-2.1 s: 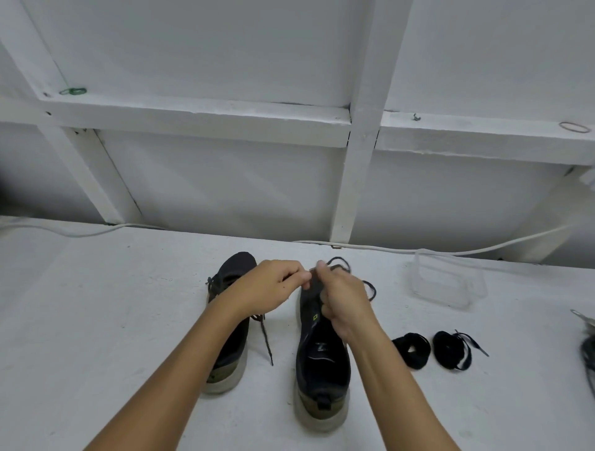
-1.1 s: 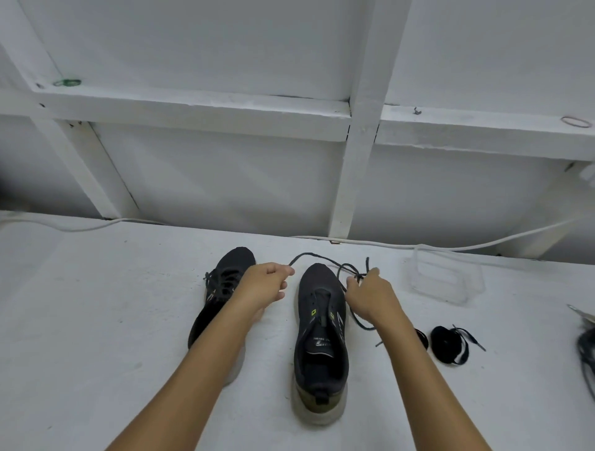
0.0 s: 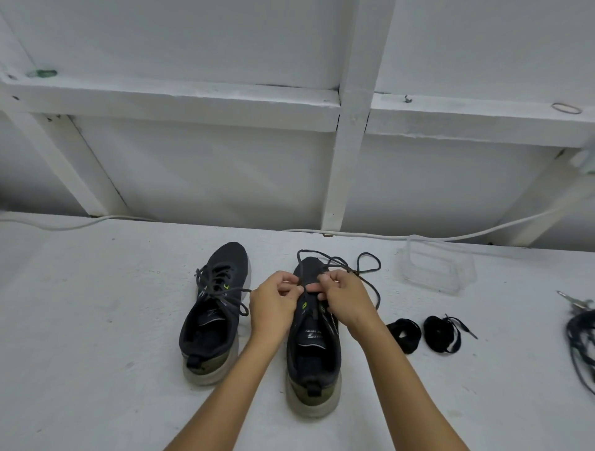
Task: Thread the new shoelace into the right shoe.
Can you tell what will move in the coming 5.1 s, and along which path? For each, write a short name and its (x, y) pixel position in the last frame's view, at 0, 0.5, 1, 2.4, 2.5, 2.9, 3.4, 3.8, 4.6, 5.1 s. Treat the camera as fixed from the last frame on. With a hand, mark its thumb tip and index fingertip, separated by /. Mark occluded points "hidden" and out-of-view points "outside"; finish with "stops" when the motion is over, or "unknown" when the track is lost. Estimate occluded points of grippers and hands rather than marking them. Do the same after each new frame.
dark gray shoelace: (340, 264) (348, 266) (353, 268) (351, 268) (352, 269) (352, 270) (351, 271) (351, 273) (344, 278) (347, 282)
left hand: (300, 288)/(300, 284) (296, 290)/(305, 282) (302, 285)/(310, 286) (316, 292)/(320, 289) (316, 292)/(319, 289) (319, 291)/(324, 289) (314, 287)/(317, 289) (309, 286)/(312, 291) (312, 271)/(314, 275) (331, 261)/(334, 266)
right hand: (324, 275)/(316, 281) (345, 283)/(338, 284) (349, 285)/(341, 286) (332, 289)/(337, 289) (332, 289)/(336, 288) (329, 292)/(331, 292) (322, 300)/(324, 294) (321, 306)/(324, 309) (293, 307)/(311, 312) (295, 299)/(315, 319)

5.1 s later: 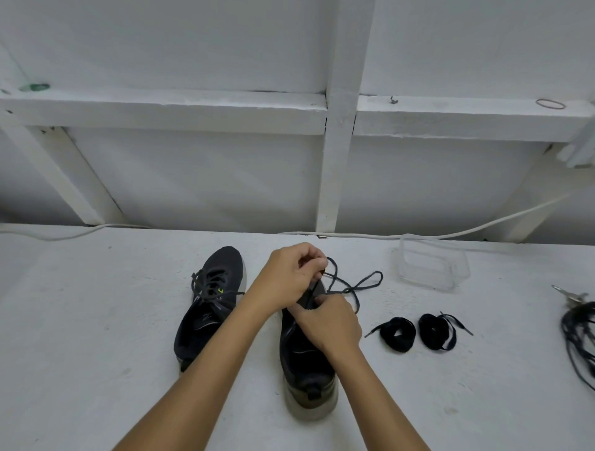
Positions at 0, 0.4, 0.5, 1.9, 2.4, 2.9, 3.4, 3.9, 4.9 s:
dark gray shoelace: (338, 282) (316, 268) (315, 268) (347, 303) (345, 298) (329, 237) (339, 291) (317, 213) (337, 316)
left hand: (323, 262)/(326, 266) (308, 224)/(311, 229) (309, 224)/(312, 229) (310, 303)/(289, 288) (310, 302)/(283, 281) (311, 304)/(294, 286) (310, 304)/(293, 286) (307, 305)/(293, 286) (309, 305)/(295, 291)
right hand: (289, 301)/(309, 320) (291, 300)/(310, 321) (290, 299)/(312, 322) (314, 278)/(318, 285) (323, 283)/(330, 297) (336, 208)/(336, 217) (332, 256)/(347, 275) (325, 131)/(342, 156) (320, 295)/(331, 302)

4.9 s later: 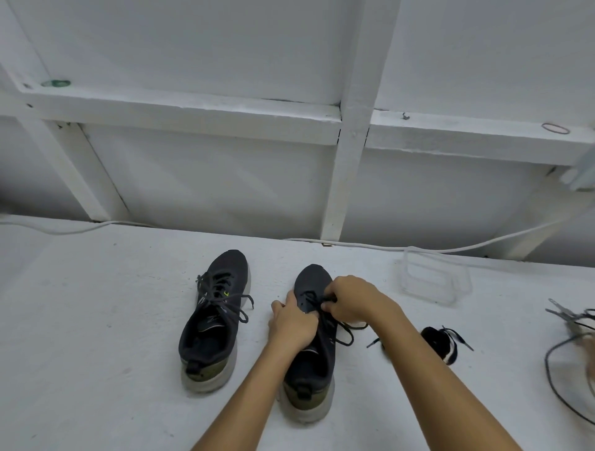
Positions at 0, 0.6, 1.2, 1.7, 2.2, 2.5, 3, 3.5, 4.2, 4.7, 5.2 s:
dark gray shoelace: (340, 325) (328, 261) (343, 259) (342, 265) (328, 263) (344, 281) (323, 257) (291, 244) (322, 254) (302, 260) (324, 253)
left hand: (312, 312)/(299, 298) (310, 312)/(300, 293) (320, 296)/(311, 275) (307, 272)/(309, 277) (297, 280)/(306, 280) (277, 264)/(276, 268) (261, 235)/(253, 249) (270, 224)/(265, 245) (256, 277)/(265, 291) (289, 266)/(292, 271) (287, 295)/(293, 296)
right hand: (325, 303)/(335, 310) (327, 241)/(331, 254) (337, 248)/(351, 218) (315, 293)/(316, 285) (327, 276)/(318, 283) (359, 292)/(376, 277) (341, 268)/(332, 275) (305, 236)/(302, 249) (335, 247)/(330, 258) (313, 258)/(308, 266) (324, 267)/(330, 252)

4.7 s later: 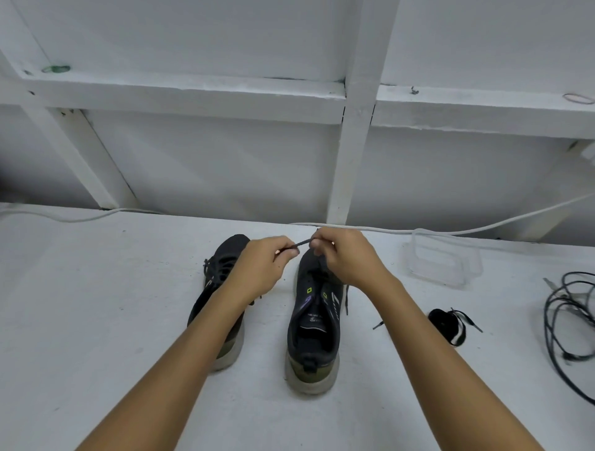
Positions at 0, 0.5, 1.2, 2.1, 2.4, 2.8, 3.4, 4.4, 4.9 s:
dark gray shoelace: (307, 243) (328, 235) (330, 244) (328, 243) (329, 244) (331, 244) (314, 270) (338, 262) (326, 260)
left hand: (293, 249)/(297, 254) (292, 277)/(298, 279) (295, 276)/(294, 276) (297, 280)/(301, 283) (295, 294)/(299, 280) (304, 289)/(307, 269) (307, 289)/(298, 286) (276, 285)/(282, 306) (292, 288)/(296, 279)
right hand: (318, 240)/(312, 249) (329, 249)/(335, 235) (309, 284)/(306, 276) (304, 281)/(298, 276) (313, 280)/(308, 285) (337, 275)/(334, 279) (311, 287)/(312, 288) (354, 260)/(349, 265) (302, 283)/(298, 277)

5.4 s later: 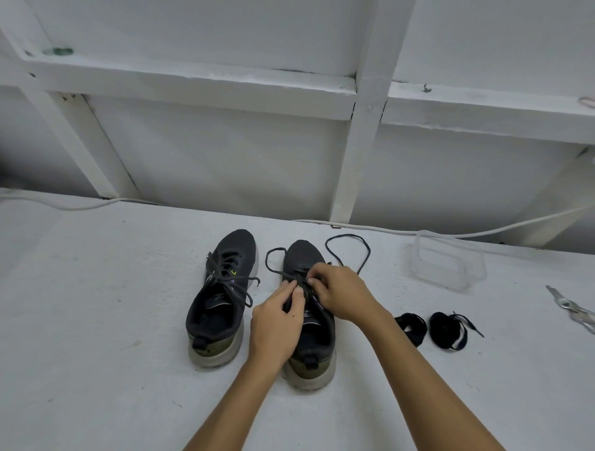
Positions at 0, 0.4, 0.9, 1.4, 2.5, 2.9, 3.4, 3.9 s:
dark gray shoelace: (330, 256) (334, 260) (331, 257) (333, 256) (338, 254) (338, 249) (335, 239) (327, 252)
left hand: (295, 288)/(298, 280) (289, 285)/(302, 291) (289, 286)/(300, 291) (289, 285)/(303, 292) (289, 285)/(291, 317) (304, 281)/(324, 266) (299, 249)/(295, 232) (234, 263)/(251, 252)
right hand: (310, 278)/(307, 281) (341, 252)/(350, 277) (309, 274)/(311, 282) (315, 268)/(315, 282) (332, 269)/(327, 276) (327, 217)/(322, 231) (338, 219)/(333, 243) (338, 290)/(330, 279)

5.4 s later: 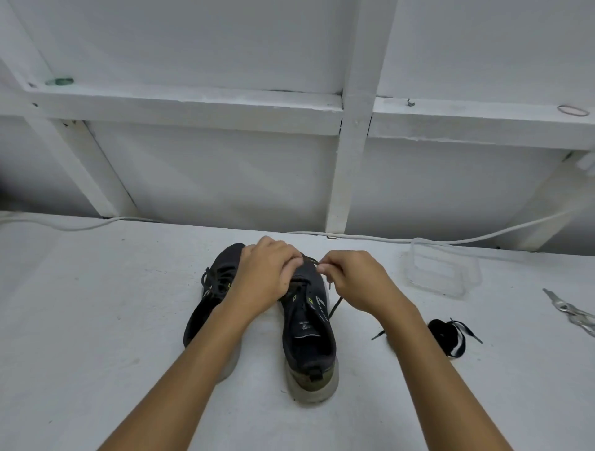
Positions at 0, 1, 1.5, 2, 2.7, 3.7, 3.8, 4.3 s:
dark gray shoelace: (315, 263) (304, 257) (313, 262) (316, 265) (306, 255) (305, 257) (305, 257) (297, 257)
left hand: (297, 257)/(297, 262) (272, 252)/(271, 256) (292, 262)/(291, 264) (294, 258)/(292, 259) (302, 292)/(307, 290) (307, 290)/(310, 292) (304, 290)/(307, 294) (300, 289)/(301, 294)
right hand: (322, 264)/(321, 275) (341, 278)/(329, 281) (331, 270)/(323, 266) (332, 281)/(326, 280) (322, 290)/(320, 289) (316, 295)/(311, 292) (313, 300)/(311, 291) (328, 282)/(314, 295)

